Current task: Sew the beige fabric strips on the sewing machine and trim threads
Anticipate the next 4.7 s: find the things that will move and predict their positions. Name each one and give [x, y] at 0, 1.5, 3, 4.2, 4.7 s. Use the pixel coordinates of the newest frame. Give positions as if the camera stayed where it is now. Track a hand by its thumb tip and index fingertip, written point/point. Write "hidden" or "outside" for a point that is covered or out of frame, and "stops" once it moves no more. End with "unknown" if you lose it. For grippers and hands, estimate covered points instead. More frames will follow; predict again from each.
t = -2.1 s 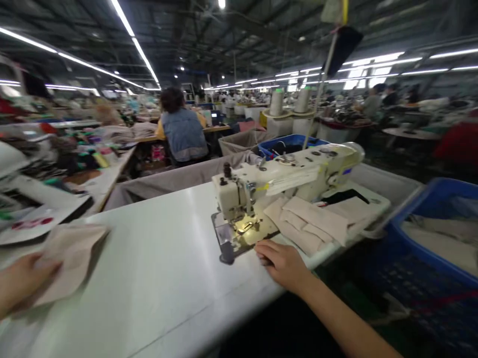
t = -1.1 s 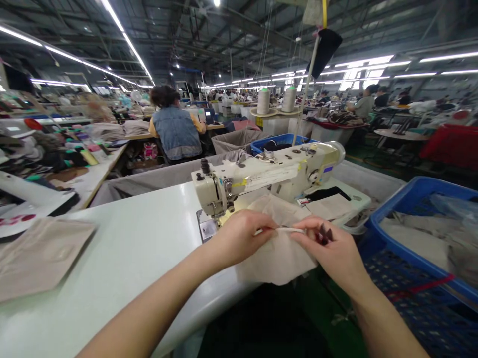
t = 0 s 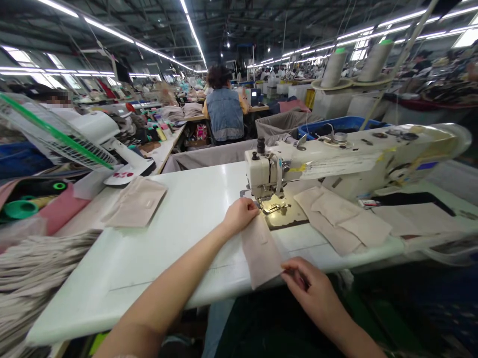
beige fabric strip: [261, 249] [258, 242] [252, 221] [246, 195] [243, 192]
beige fabric strip: [353, 218] [353, 218] [353, 218] [335, 207] [335, 207]
thread snips: [300, 278] [285, 273] [278, 253] [344, 223] [363, 224]
left hand: [257, 210]/[255, 214] [254, 205]/[253, 210] [264, 255]/[271, 246] [257, 220]/[263, 216] [256, 213]/[261, 210]
right hand: [285, 272]/[281, 271] [286, 270]/[275, 272] [282, 252]/[267, 245] [332, 220]/[338, 214] [343, 216]/[353, 226]

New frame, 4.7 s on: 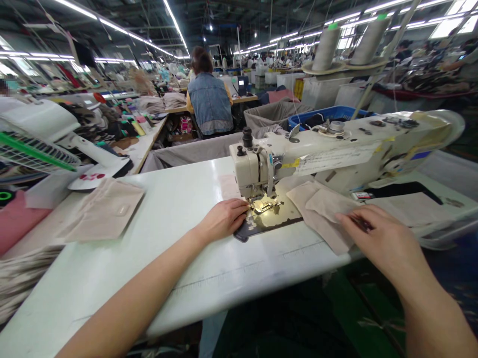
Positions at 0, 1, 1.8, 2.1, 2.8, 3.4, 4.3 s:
beige fabric strip: [232, 193] [196, 205] stops
beige fabric strip: [333, 207] [303, 236] [261, 252] [259, 256] [257, 252] [254, 273] [258, 278]
thread snips: [361, 223] [352, 282] [318, 246] [313, 265] [310, 265] [302, 266] [290, 263]
left hand: [247, 215]/[253, 211] [252, 228]/[252, 224] [239, 221]/[235, 227] [246, 212]/[243, 217] [241, 210]/[236, 218] [278, 255]/[276, 257] [279, 258]/[277, 260]
right hand: [340, 216]/[350, 225] [323, 260]/[315, 258] [294, 251]/[299, 256] [289, 265]/[283, 264] [286, 261]/[287, 257] [293, 265]/[291, 267] [283, 266]/[293, 294]

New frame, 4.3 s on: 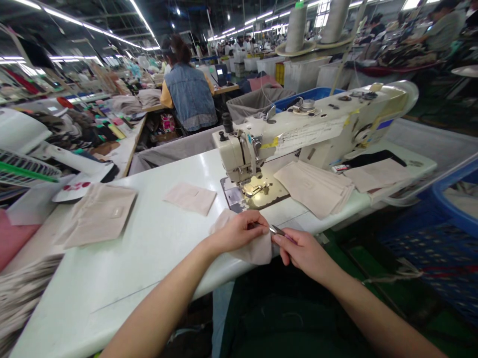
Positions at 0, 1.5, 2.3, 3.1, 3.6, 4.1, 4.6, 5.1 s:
beige fabric strip: [252, 248] [257, 247] [260, 249] [263, 230] [248, 236] [245, 231] stops
thread snips: [279, 232] [287, 231] [292, 228] [288, 243] [286, 252] [281, 251] [272, 252] [271, 252]
left hand: [269, 229]/[268, 232] [267, 225]/[266, 227] [269, 224]/[267, 230] [234, 217]/[231, 218] [239, 199]/[238, 203] [237, 196]/[238, 200] stops
right hand: [272, 235]/[283, 256] [270, 236]/[272, 238] [274, 231]/[275, 232] unknown

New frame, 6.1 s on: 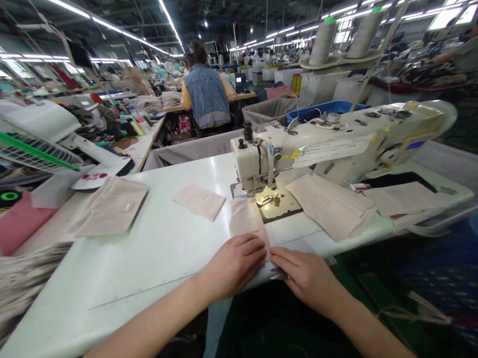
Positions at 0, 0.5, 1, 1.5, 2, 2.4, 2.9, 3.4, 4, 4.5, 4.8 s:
beige fabric strip: [248, 228] [246, 220] [241, 213] [239, 203] [236, 194] [234, 188] [231, 185] [228, 184] [224, 206] [186, 201] [183, 213]
thread snips: [279, 271] [274, 259] [268, 243] [264, 230] [261, 221] [259, 220] [262, 223] [266, 223] stops
left hand: [263, 262]/[271, 254] [259, 258]/[267, 251] [256, 243]/[263, 238] [252, 230]/[260, 226] [248, 218]/[256, 216] [247, 210]/[254, 209] [246, 205]/[253, 204] [243, 202]/[249, 197] [220, 194]/[217, 195] [167, 195]/[166, 191] [178, 203]/[169, 197]
right hand: [292, 271]/[269, 261] [283, 259]/[264, 250] [277, 243]/[261, 236] [270, 230]/[258, 225] [266, 221]/[257, 215] [266, 220]/[257, 213] [269, 224]/[260, 216] [271, 224]/[261, 216] [273, 225]/[263, 219] stops

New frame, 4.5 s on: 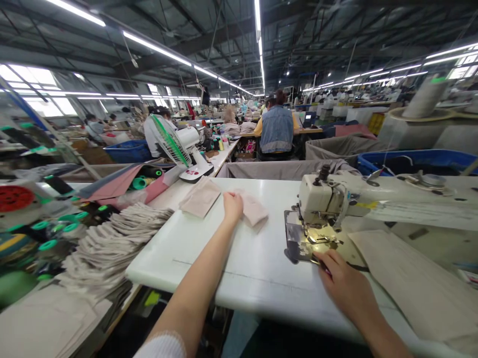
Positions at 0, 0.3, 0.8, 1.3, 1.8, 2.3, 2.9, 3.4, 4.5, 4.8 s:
beige fabric strip: [250, 208] [247, 216] [240, 199] [241, 202] stops
beige fabric strip: [415, 283] [415, 283] [403, 268] [402, 270] [372, 307] [312, 281] [299, 271] [299, 268] [299, 256] [299, 249]
thread snips: [319, 263] [321, 262] [474, 309] outside outside [380, 323] [334, 318] [328, 314] [327, 310] [322, 299]
left hand: [237, 198]/[237, 195] [244, 207]/[239, 200] [248, 204]/[244, 198] [347, 271]/[372, 274] [377, 286]/[369, 284] [305, 233]/[303, 237] [300, 229]/[300, 234] [301, 228]/[299, 231] [308, 304]/[321, 299] [310, 295]/[320, 292]
right hand: [324, 264]/[314, 256] [325, 265]/[314, 255] [449, 292]/[455, 293] [447, 302]/[458, 314] [425, 301]/[430, 312] [353, 311]/[357, 323] [337, 316]/[321, 307] [336, 320]/[320, 308] [341, 324]/[315, 293] [335, 308]/[313, 287]

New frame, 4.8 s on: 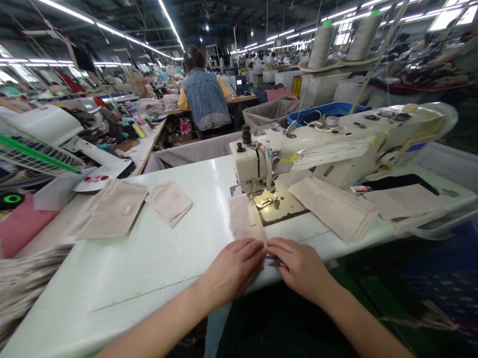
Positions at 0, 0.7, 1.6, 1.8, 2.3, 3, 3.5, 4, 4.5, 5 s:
beige fabric strip: [246, 226] [241, 212] [236, 194] [235, 191] [231, 188] [209, 197] stops
beige fabric strip: [333, 207] [333, 207] [321, 202] [320, 201] [330, 206] [261, 249] [258, 246] [254, 246] [254, 243] [253, 242]
thread snips: [273, 261] [266, 240] [338, 207] [338, 204] [371, 220] [302, 255] [297, 262] [287, 281] [280, 280] [277, 272]
left hand: [262, 266]/[270, 257] [259, 245]/[264, 237] [253, 223]/[257, 215] [251, 218]/[256, 211] [251, 213]/[254, 207] [242, 204]/[244, 216] [248, 206]/[249, 211] [246, 205]/[247, 209] [247, 203]/[246, 206] [245, 201]/[244, 205]
right hand: [284, 262]/[264, 255] [274, 241]/[259, 235] [334, 207]/[337, 202] [335, 204]/[335, 201] [351, 215]/[354, 214] [283, 249]/[283, 251] [282, 255]/[280, 252] [297, 274]/[273, 265] [289, 275]/[276, 271] [286, 271]/[277, 272]

